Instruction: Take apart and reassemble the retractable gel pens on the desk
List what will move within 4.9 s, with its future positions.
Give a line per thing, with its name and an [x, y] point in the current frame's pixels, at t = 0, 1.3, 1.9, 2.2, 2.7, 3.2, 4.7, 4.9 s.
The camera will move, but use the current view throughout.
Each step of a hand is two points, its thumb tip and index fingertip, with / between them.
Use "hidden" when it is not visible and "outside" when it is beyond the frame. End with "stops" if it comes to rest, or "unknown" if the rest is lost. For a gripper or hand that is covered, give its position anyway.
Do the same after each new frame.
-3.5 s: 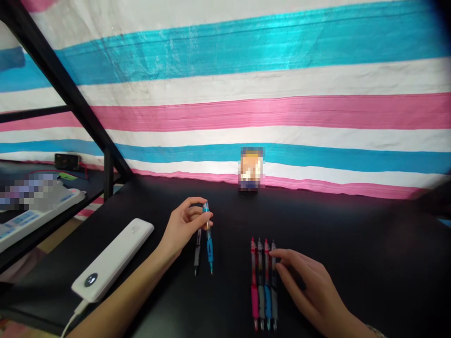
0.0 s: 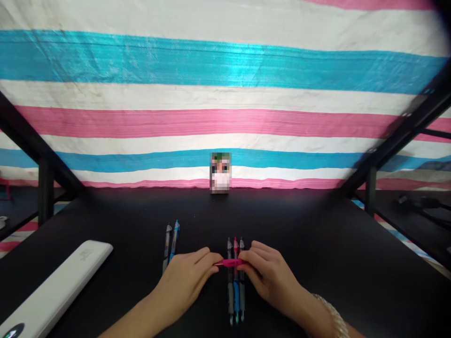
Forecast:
red gel pen with pink grip: [219, 264] [223, 250] [223, 250] [222, 250] [225, 244] [226, 243] [220, 253] [219, 252]
left hand: [217, 266]/[224, 262] [199, 248]/[204, 248] [199, 246]/[203, 249] [200, 246]/[203, 248] [191, 241]/[194, 246] [190, 240]/[193, 245] [203, 247]/[202, 252] [202, 246]/[201, 252]
right hand: [240, 260]/[238, 268] [246, 244]/[251, 267] [244, 247]/[251, 260] [245, 248]/[248, 258] [259, 243]/[265, 245] [266, 241]/[272, 243] [250, 255]/[246, 260] [249, 256]/[244, 253]

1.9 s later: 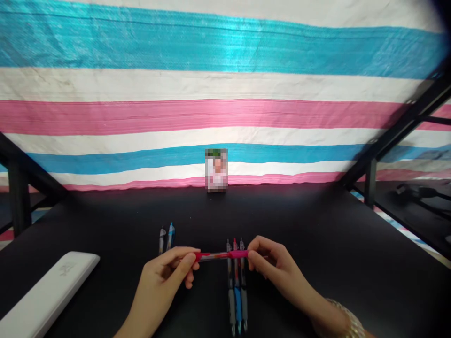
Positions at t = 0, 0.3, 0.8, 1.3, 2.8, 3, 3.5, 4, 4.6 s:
red gel pen with pink grip: [222, 255] [221, 256] [224, 249] [225, 248] [218, 259] [218, 259] [218, 261] stops
left hand: [195, 254]/[199, 255] [196, 253]/[199, 255] [185, 248]/[189, 252] [184, 247]/[188, 252] [199, 255]/[198, 259] [199, 253]/[198, 260] [199, 253]/[198, 260] [200, 254]/[199, 259] [196, 257]/[195, 255]
right hand: [245, 251]/[252, 265] [246, 252]/[249, 262] [261, 246]/[267, 248] [268, 244]/[274, 245] [251, 260]/[248, 266] [250, 260]/[245, 257] [247, 265]/[243, 266] [247, 265]/[250, 278] [243, 260]/[251, 286]

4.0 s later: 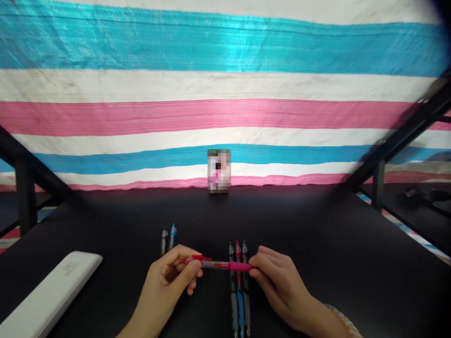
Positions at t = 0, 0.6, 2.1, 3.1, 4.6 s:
red gel pen with pink grip: [220, 265] [218, 265] [187, 277] [174, 225] [179, 237]
left hand: [203, 256]/[202, 261] [199, 260]/[197, 257] [186, 242]/[181, 232] [171, 188]/[162, 182] [221, 280]/[229, 280]
right hand: [251, 269]/[254, 282] [246, 264]/[255, 291] [248, 269]/[239, 268] [249, 266]/[242, 264] [252, 263]/[245, 264]

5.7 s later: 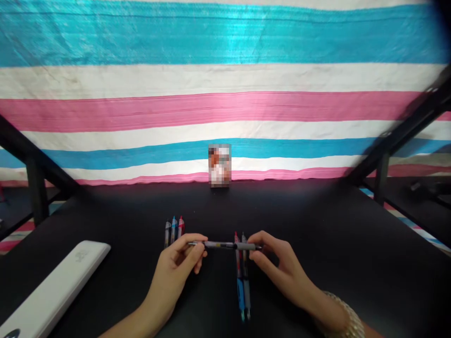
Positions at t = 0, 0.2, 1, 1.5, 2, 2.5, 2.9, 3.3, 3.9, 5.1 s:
gray gel pen: [225, 245] [226, 244] [225, 244] [224, 243] [228, 234] [229, 233] [228, 238] [226, 247] [223, 243] [224, 246]
left hand: [204, 242]/[206, 240] [202, 244]/[204, 241] [202, 245]/[203, 240] [201, 244]/[203, 240] [193, 236]/[194, 235] [191, 235]/[192, 234] [196, 238]/[196, 237] [203, 244]/[202, 243] [200, 242]/[199, 242] [203, 244]/[203, 242]
right hand: [249, 249]/[250, 257] [252, 245]/[256, 262] [251, 240]/[257, 254] [250, 240]/[253, 250] [267, 237]/[273, 238] [272, 237]/[278, 237] [267, 239]/[273, 240] [256, 249]/[258, 262] [255, 248]/[251, 238] [254, 250]/[254, 260]

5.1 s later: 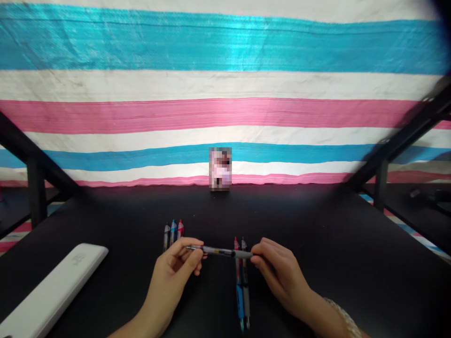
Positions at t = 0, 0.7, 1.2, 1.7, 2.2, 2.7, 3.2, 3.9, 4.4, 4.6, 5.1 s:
gray gel pen: [224, 252] [214, 255] [197, 276] [197, 273] [185, 264] [176, 247] [175, 253] [186, 226] stops
red gel pen with blue grip: [238, 282] [238, 282] [238, 282] [238, 282] [238, 282] [238, 282] [238, 282] [237, 283] [225, 270] [222, 267] [219, 265]
left hand: [203, 249]/[202, 247] [200, 243]/[199, 239] [197, 237]/[194, 224] [199, 239]/[193, 229] [193, 231]/[188, 218] [180, 216]/[175, 208] [189, 222]/[187, 209] [237, 292]/[250, 285] [216, 269]/[232, 266] [215, 267]/[228, 258] [220, 269]/[228, 254]
right hand: [254, 255]/[254, 266] [244, 271]/[246, 286] [250, 264]/[248, 280] [249, 264]/[249, 281] [250, 265]/[247, 279] [249, 266]/[248, 280] [249, 266]/[248, 279] [262, 248]/[260, 262] [248, 270]/[248, 278] [243, 268]/[245, 280] [244, 261]/[241, 265]

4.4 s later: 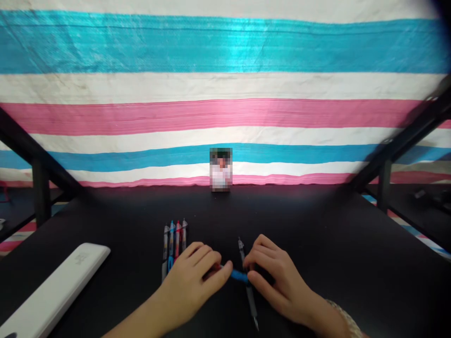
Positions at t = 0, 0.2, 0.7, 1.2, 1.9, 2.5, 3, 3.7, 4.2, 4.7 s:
red gel pen with blue grip: [225, 270] [222, 267] [220, 266] [226, 253] [225, 251] [225, 250] [224, 248] [229, 243] [229, 243] [225, 250]
left hand: [216, 269]/[232, 266] [215, 267]/[228, 258] [220, 270]/[229, 255] [204, 255]/[211, 251] [202, 253]/[210, 250] [202, 251]/[209, 247] [201, 248]/[205, 244] [193, 242]/[194, 241] [195, 243]/[195, 243] [206, 247]/[205, 247]
right hand: [248, 271]/[248, 278] [244, 269]/[245, 281] [245, 262]/[242, 265] [251, 252]/[250, 259] [251, 247]/[252, 267] [251, 242]/[254, 261] [251, 249]/[255, 251] [273, 246]/[278, 244] [271, 246]/[276, 245] [257, 255]/[255, 253]

